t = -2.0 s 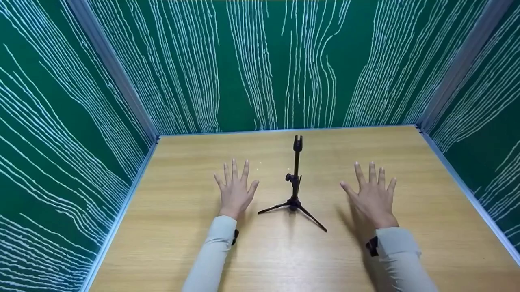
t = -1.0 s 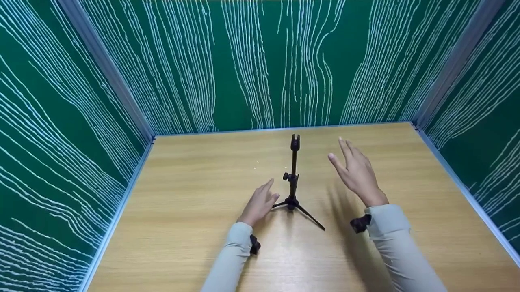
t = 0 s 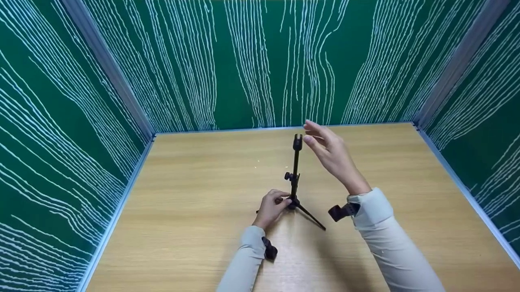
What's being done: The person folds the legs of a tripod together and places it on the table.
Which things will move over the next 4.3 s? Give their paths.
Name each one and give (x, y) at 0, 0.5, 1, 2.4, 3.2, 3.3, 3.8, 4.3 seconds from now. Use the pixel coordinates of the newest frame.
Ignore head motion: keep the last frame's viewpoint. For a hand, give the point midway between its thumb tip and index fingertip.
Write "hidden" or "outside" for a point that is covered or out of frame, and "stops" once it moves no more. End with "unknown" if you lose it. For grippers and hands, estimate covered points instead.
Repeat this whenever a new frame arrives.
right hand: (316, 128) (304, 136) (305, 138) (303, 143) stops

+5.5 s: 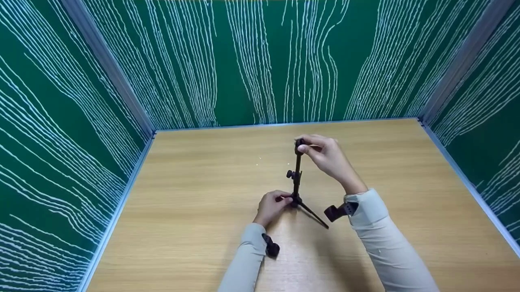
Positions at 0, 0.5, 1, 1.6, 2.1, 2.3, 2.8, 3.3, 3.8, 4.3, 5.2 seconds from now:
right hand: (306, 143) (307, 143) (306, 151) (306, 157) (305, 162) stops

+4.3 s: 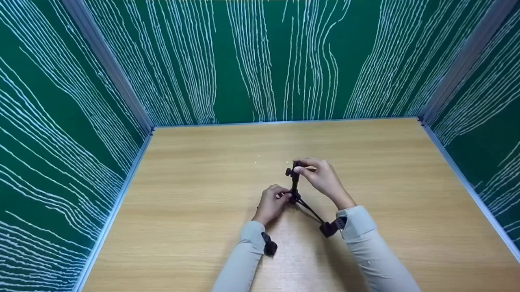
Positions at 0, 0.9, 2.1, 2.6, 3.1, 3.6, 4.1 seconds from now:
left hand: (302, 192) (302, 188) (304, 183) (305, 181) stops

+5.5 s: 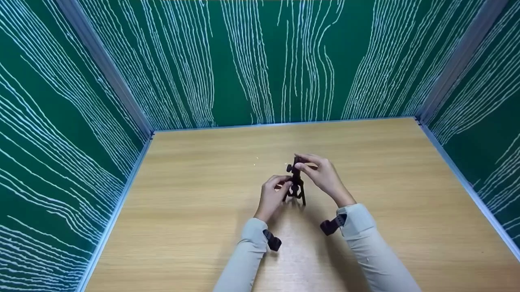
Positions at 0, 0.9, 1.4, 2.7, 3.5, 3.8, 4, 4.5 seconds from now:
left hand: (302, 178) (299, 188) stops
right hand: (307, 158) (315, 179) (315, 191) (314, 199) stops

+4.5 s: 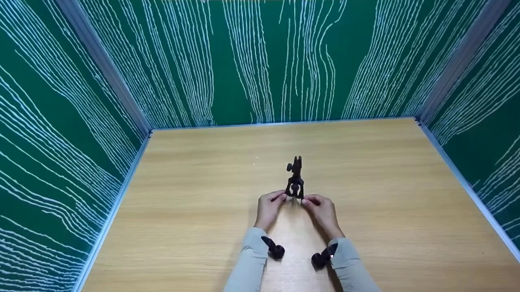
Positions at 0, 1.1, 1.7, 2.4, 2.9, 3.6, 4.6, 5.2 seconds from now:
left hand: (298, 191) (298, 190) (297, 189) (297, 187) (296, 187) (298, 192) (309, 197) (309, 197)

